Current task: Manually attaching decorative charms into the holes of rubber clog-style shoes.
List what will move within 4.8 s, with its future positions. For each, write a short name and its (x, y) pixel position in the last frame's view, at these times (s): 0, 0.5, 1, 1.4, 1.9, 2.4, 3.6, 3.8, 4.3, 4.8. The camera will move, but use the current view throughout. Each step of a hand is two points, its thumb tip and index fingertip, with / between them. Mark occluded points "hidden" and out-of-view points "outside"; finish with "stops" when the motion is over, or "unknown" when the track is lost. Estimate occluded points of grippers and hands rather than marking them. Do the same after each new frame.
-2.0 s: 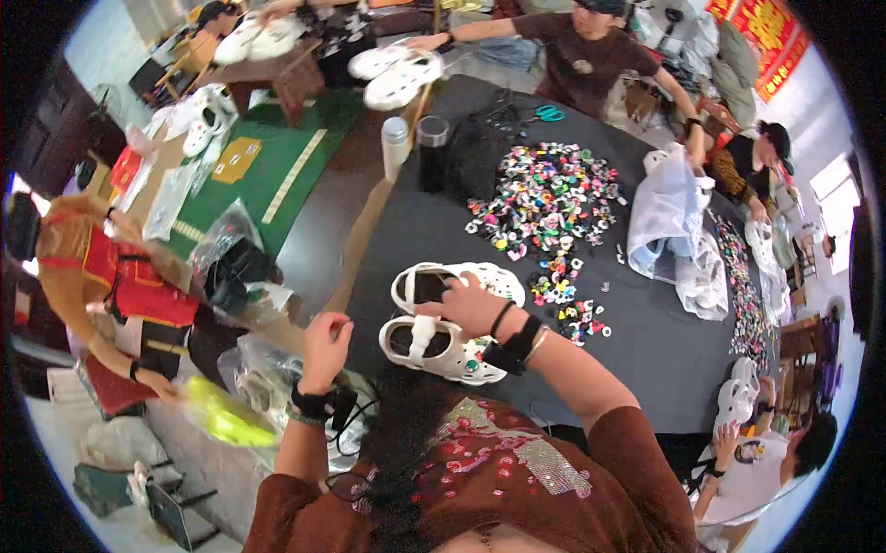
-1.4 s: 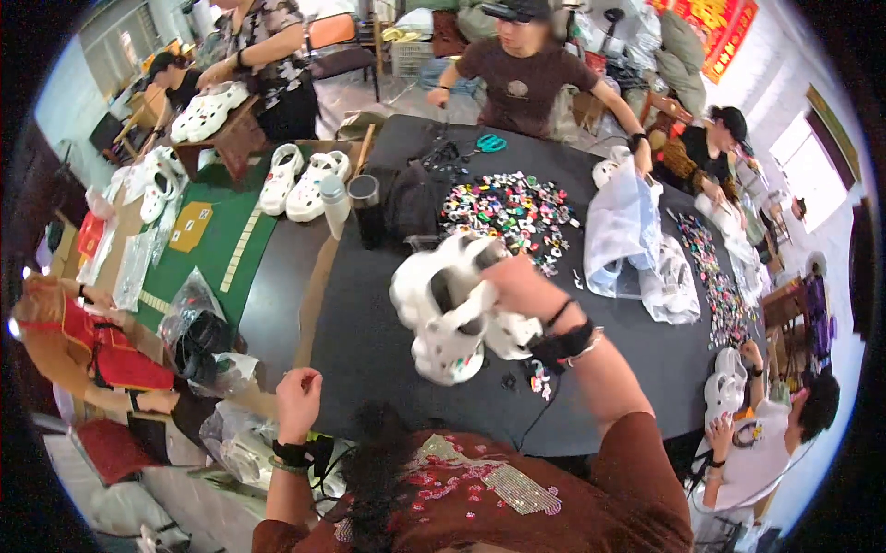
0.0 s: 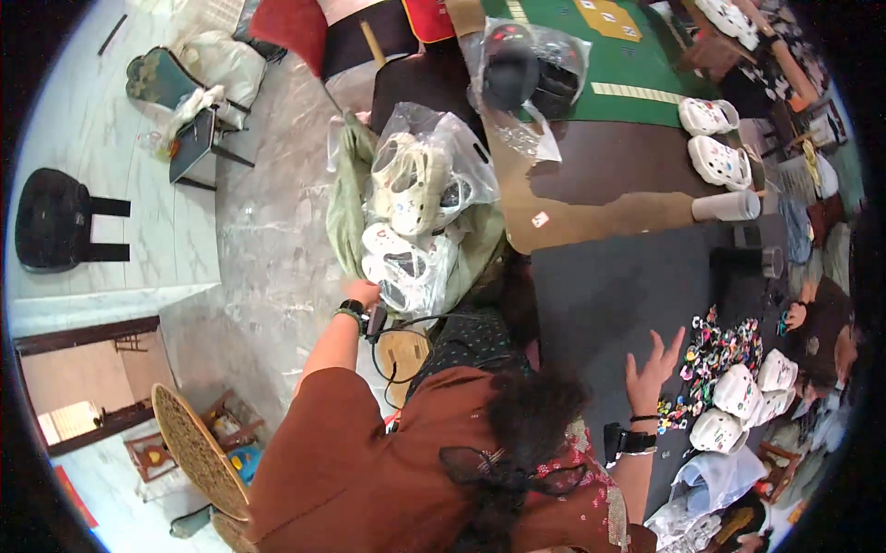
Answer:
bunch of bagged white and cream clogs: (419, 200) (419, 200) (433, 173) (442, 167) (427, 167) (413, 159) (429, 178) (440, 197) (498, 203) (746, 512)
left hand: (380, 289)/(380, 292) (451, 298)/(454, 294) (417, 190)/(415, 188) (473, 150)/(475, 150) (463, 140)/(460, 131) (451, 140)/(447, 133) (427, 187)/(422, 190) (412, 193)/(410, 195) (403, 166)/(403, 144) (724, 429)/(748, 386)
right hand: (636, 358)/(659, 333) (567, 322)/(591, 292) (561, 325)/(584, 295) (566, 337)/(592, 312) (554, 340)/(579, 319) (556, 329)/(582, 306) (556, 322)/(580, 295) (559, 317)/(582, 286) (534, 308)/(581, 247) (617, 491)/(779, 428)

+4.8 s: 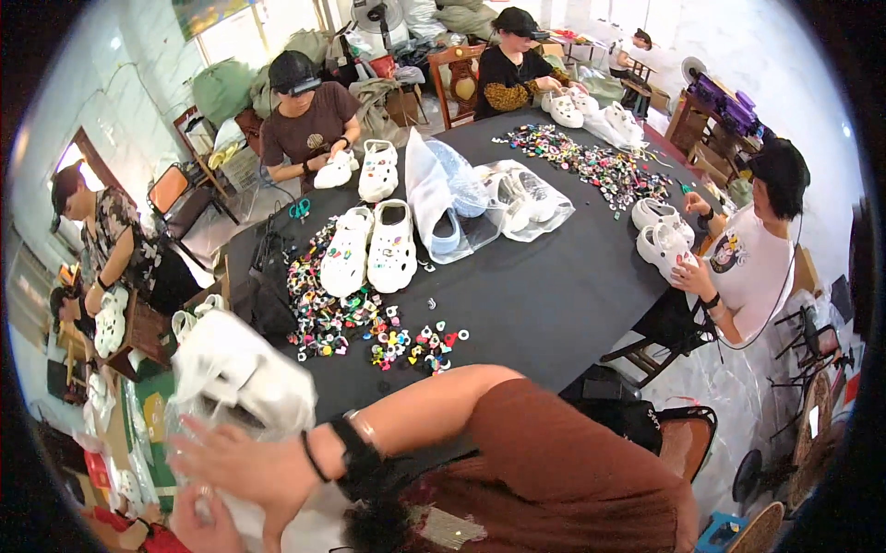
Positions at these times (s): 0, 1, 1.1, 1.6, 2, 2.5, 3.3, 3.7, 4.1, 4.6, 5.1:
bunch of bagged white and cream clogs: (242, 387) (558, 193) (547, 136) (532, 169) (512, 185) (514, 205) (524, 186) stops
white clog with lips and rainbow charms: hidden hidden hidden hidden hidden (359, 552) (359, 552) (340, 549) (351, 537) outside (237, 543)
clear plastic bag: hidden hidden hidden hidden hidden outside outside outside (348, 546) outside outside
left hand: (214, 494)/(197, 477) (492, 198)/(531, 151) (395, 188)/(422, 151) (305, 359)/(308, 351) (303, 407)/(305, 397) outside outside (388, 543)/(378, 542) (394, 532)/(382, 535) outside outside
right hand: (282, 550)/(177, 462) (607, 147)/(609, 135) (618, 109)/(621, 103) (548, 181)/(553, 187) (519, 224)/(538, 201) (547, 228)/(545, 201) (343, 440)/(313, 439) (322, 471)/(294, 459) (334, 474)/(313, 458) (319, 492)/(299, 478) (340, 478)/(329, 474)

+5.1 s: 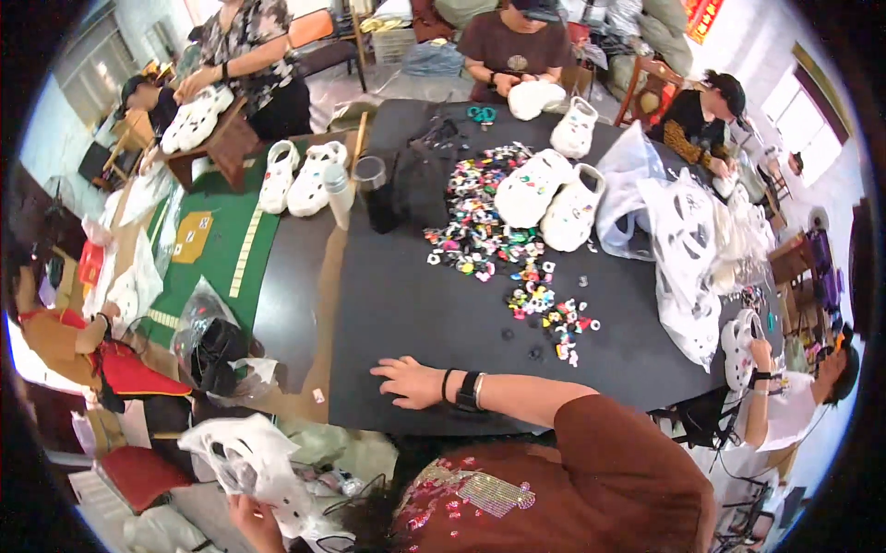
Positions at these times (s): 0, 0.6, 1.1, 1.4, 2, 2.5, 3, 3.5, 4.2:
white clog with lips and rainbow charms: (259, 449) (466, 306) (519, 324) (501, 320) (501, 331) (478, 323) (456, 307) (456, 355) (512, 304)
white clog with pink charms: (228, 463) (407, 348) (448, 350) (432, 346) (434, 349) (416, 344) (402, 331) (444, 409) (462, 342)
clear plastic bag: (249, 462) (458, 335) (505, 344) (486, 342) (488, 357) (461, 348) (447, 343) (462, 369) (286, 352)
left hand: (268, 502)/(261, 505) (361, 365)/(371, 356) (425, 389)/(431, 373) (446, 396)/(436, 363) (452, 372)/(443, 367) (475, 383)/(473, 369) (470, 390)/(469, 371) (368, 335)/(361, 329) (205, 386)/(198, 383)
right hand: (397, 402)/(386, 392) (526, 371)/(522, 365) (514, 375)/(509, 370) (529, 374)/(524, 369) (489, 388)/(487, 381) (451, 368)/(451, 355) (447, 345)/(451, 337) (496, 373)/(494, 367) (516, 353)/(527, 344)

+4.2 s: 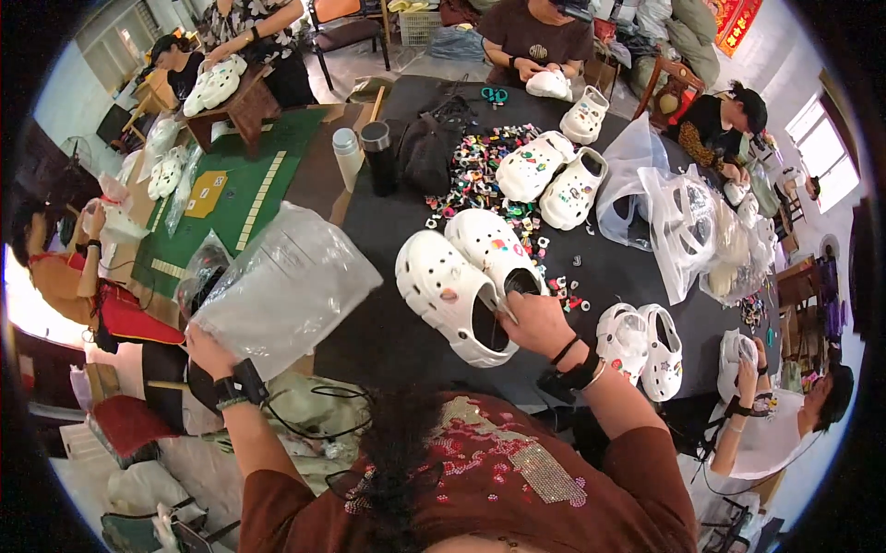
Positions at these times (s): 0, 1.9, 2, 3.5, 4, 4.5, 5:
white clog with lips and rainbow charms: (494, 254) (465, 290) (466, 290) (425, 327) (418, 333) (431, 336) (428, 339)
white clog with pink charms: (448, 294) (412, 295) (412, 295) (417, 280) stops
left hand: (204, 321)/(198, 319) (406, 314)/(402, 302) (408, 313)/(401, 301) (392, 316)/(384, 311) (424, 329)/(395, 341) (437, 322)/(443, 317) (441, 322)/(448, 318)
right hand: (501, 316)/(514, 309) (485, 328)/(493, 333) (482, 328)/(491, 334) (555, 283)/(573, 276) (567, 279)/(569, 275) (470, 324)/(470, 319) (451, 331)/(460, 324)

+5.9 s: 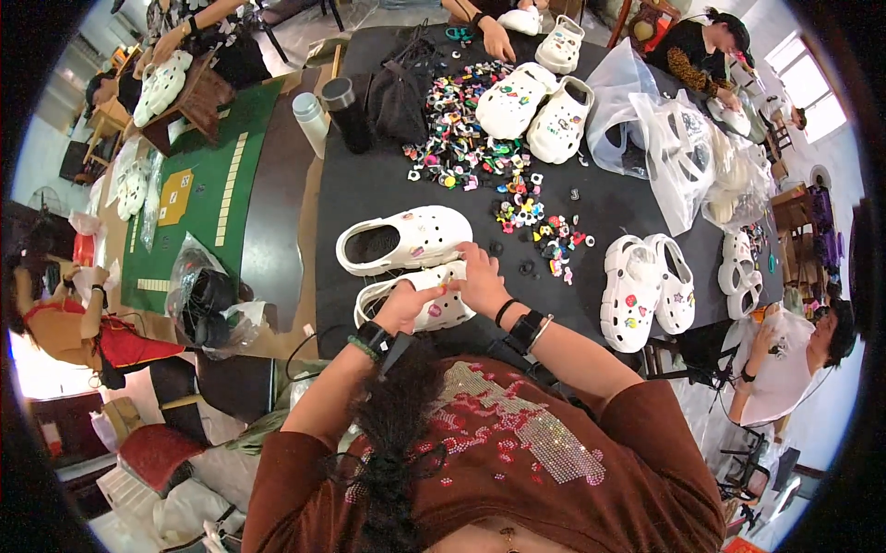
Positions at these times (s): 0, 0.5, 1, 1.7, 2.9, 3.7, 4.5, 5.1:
left hand: (442, 291)/(445, 277) (421, 295)/(407, 297) (356, 278)/(348, 290) (384, 245)/(382, 237) (423, 247)/(431, 229) (424, 258)/(430, 234) stops
right hand: (452, 288)/(460, 251) (459, 305)/(459, 280) (539, 228)/(542, 222) (535, 231)/(544, 218) (439, 228)/(444, 221) (437, 241)/(432, 208) (438, 240)/(442, 223) (438, 237)/(440, 213)

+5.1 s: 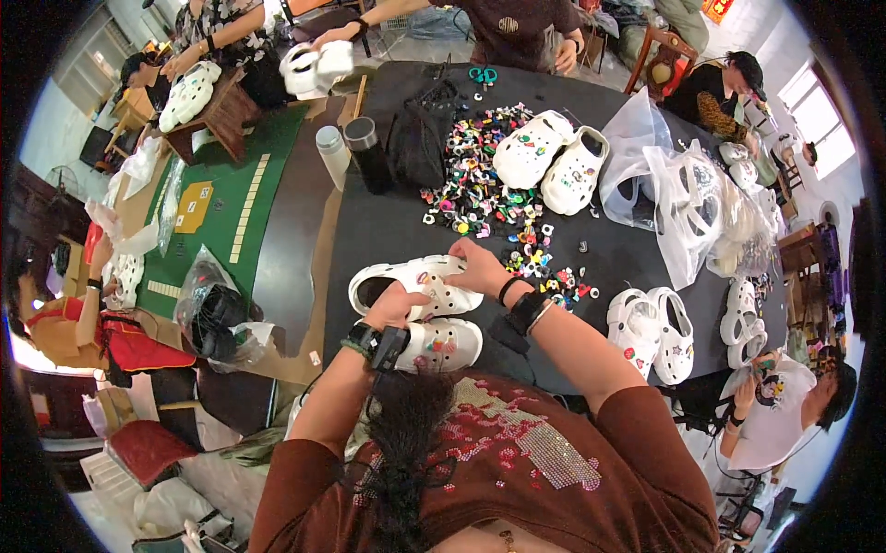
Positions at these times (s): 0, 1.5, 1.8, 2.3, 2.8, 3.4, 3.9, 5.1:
white clog with lips and rainbow charms: (435, 346) (421, 342) (429, 348) (324, 297) (283, 256) (285, 230) (383, 293) (383, 293)
white clog with pink charms: (419, 288) (415, 279) (410, 291) (282, 273) (248, 258) (251, 234) (316, 261) (312, 263)
left hand: (430, 301)/(440, 280) (372, 322)/(373, 300) (386, 331)/(382, 323) (295, 314)/(284, 312) (264, 281)/(256, 285) (266, 256)/(259, 261) (317, 293)/(322, 291) (361, 312)/(330, 296)
right hand: (448, 281)/(451, 257) (502, 320)/(505, 287) (509, 324)/(511, 291) (512, 324)/(514, 291) (522, 330)/(523, 293) (524, 335)/(526, 299) (515, 326)/(518, 292) (506, 325)/(509, 291)

